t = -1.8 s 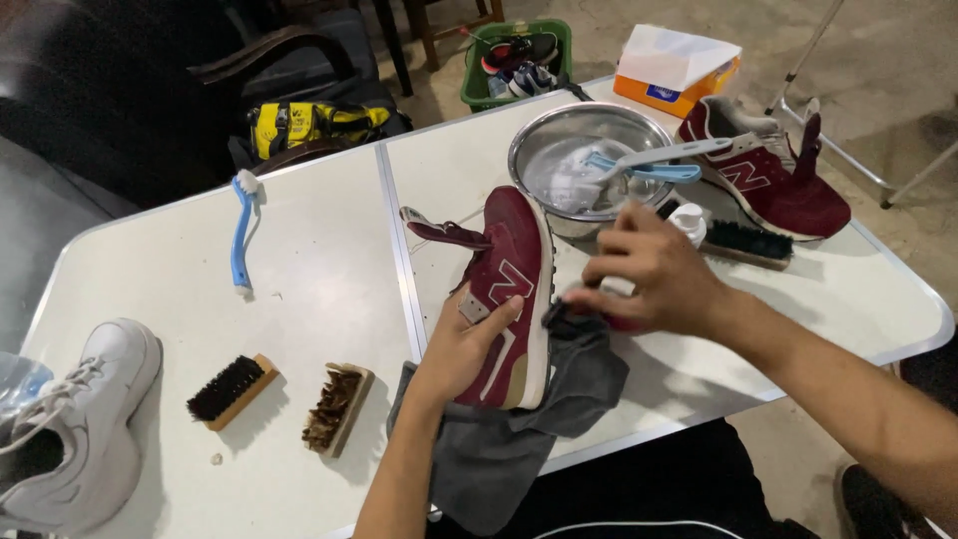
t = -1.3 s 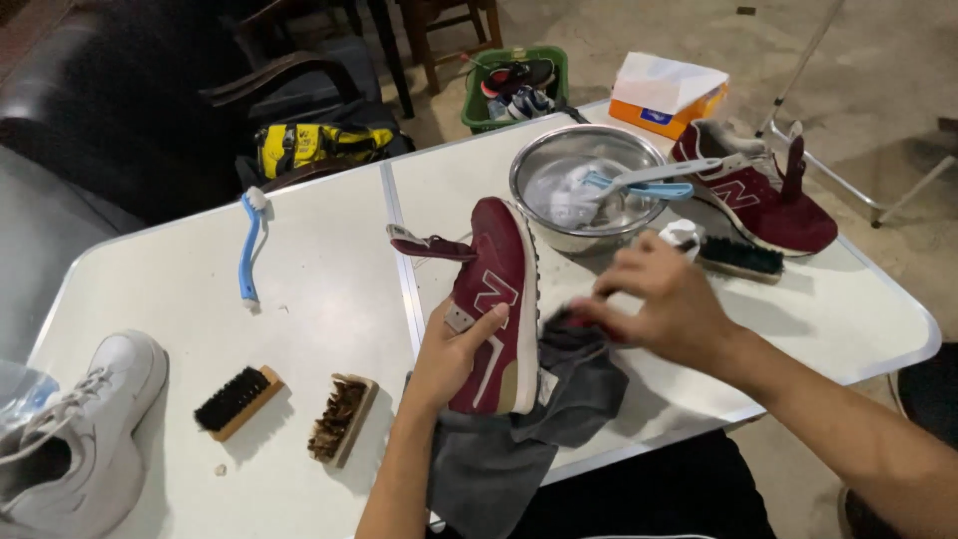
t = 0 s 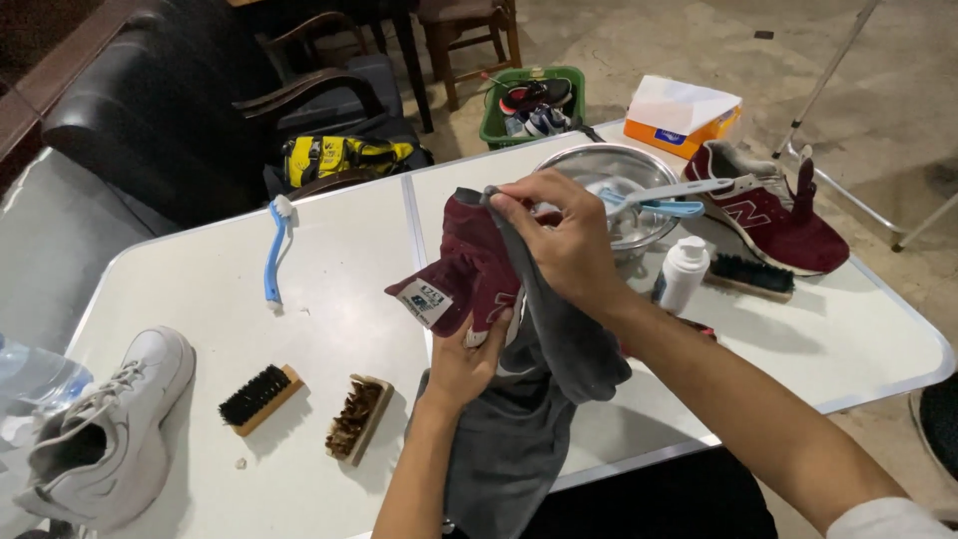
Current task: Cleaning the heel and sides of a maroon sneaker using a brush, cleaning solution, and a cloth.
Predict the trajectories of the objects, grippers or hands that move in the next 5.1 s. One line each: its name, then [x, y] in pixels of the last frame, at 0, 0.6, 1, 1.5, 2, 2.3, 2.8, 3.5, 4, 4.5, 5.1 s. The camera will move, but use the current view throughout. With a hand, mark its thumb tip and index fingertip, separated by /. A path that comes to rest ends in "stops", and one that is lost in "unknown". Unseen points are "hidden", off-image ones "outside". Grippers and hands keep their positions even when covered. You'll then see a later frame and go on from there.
maroon sneaker: [479, 273] [474, 266] [462, 268] [437, 271] [429, 276] [440, 277] [457, 271] [480, 291] [496, 304] [480, 292] [501, 321]
gray cloth: [539, 374] [534, 371] [511, 384] [514, 422] stops
red brush with black grip: [698, 331] [698, 331] [698, 331] [698, 331] [643, 345] [679, 267] [629, 224] [641, 154] [641, 147] [643, 184] [603, 297]
left hand: [509, 310]/[505, 291] [498, 303]/[495, 287] [491, 301]/[491, 285] [462, 279]/[454, 264] [444, 283]/[439, 267] [458, 287]/[446, 264] [491, 307]/[465, 288] [459, 283]/[466, 278] [518, 306]/[517, 325] [514, 328]/[509, 326] [515, 314]/[508, 300]
right hand: [491, 199]/[494, 190] [527, 228]/[540, 228] [505, 230]/[512, 236] [506, 357]/[496, 353] [648, 357]/[651, 337] [678, 281]/[684, 263] [618, 225]/[626, 210] [632, 166]/[633, 148] [634, 161]/[634, 137] [623, 197]/[641, 176] [576, 296]/[600, 292]

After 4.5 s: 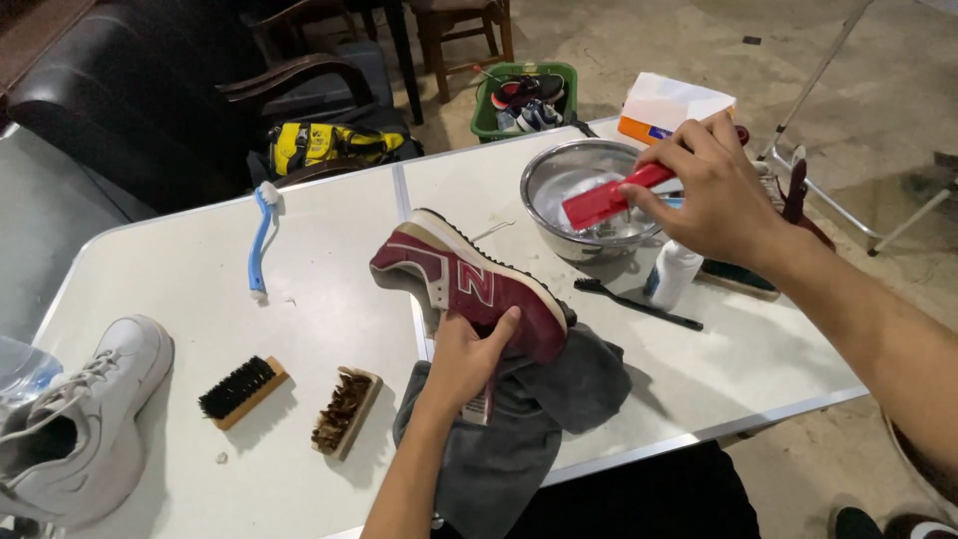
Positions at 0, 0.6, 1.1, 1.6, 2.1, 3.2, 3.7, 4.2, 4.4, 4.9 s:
maroon sneaker: [476, 284] [497, 314] [509, 314] [507, 315] [508, 313] [508, 311] [456, 278] [434, 268] [450, 265] [438, 278]
red brush with black grip: [648, 177] [605, 289] [589, 300] [582, 340] [594, 289] [587, 368] [678, 325] [682, 334] stops
left hand: [510, 321]/[505, 319] [513, 306]/[505, 292] [524, 315]/[511, 320] [532, 310]/[515, 307] [531, 314]/[515, 303] [534, 312]/[529, 329] [488, 285]/[462, 335] [475, 295]/[459, 342] [502, 301]/[483, 343] [467, 285]/[459, 326]
right hand: [624, 191]/[642, 170] [574, 290]/[598, 287] [568, 295]/[589, 293] [556, 337]/[579, 341] [572, 284]/[593, 285] [556, 369]/[579, 371] [665, 336]/[682, 330] [586, 317]/[588, 314] [528, 310]/[529, 307] [536, 355]/[534, 358]

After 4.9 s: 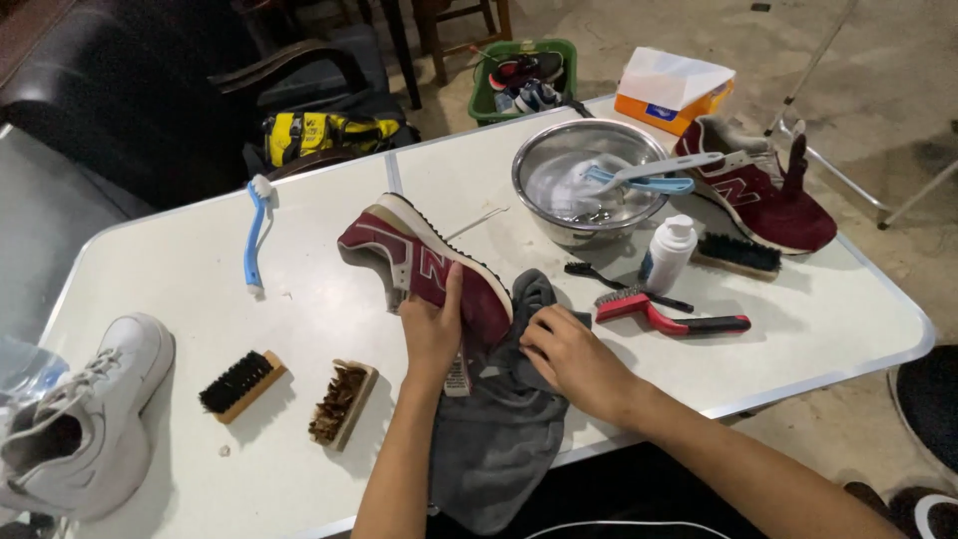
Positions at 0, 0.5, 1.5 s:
maroon sneaker: [428, 271] [498, 310] [503, 324]
red brush with black grip: [669, 322] [668, 322] [609, 234]
left hand: [457, 278]/[451, 318] [519, 299]/[511, 323] [521, 320]/[524, 301]
right hand: [528, 346]/[526, 349] [679, 344]/[669, 319] [585, 233]/[599, 233]

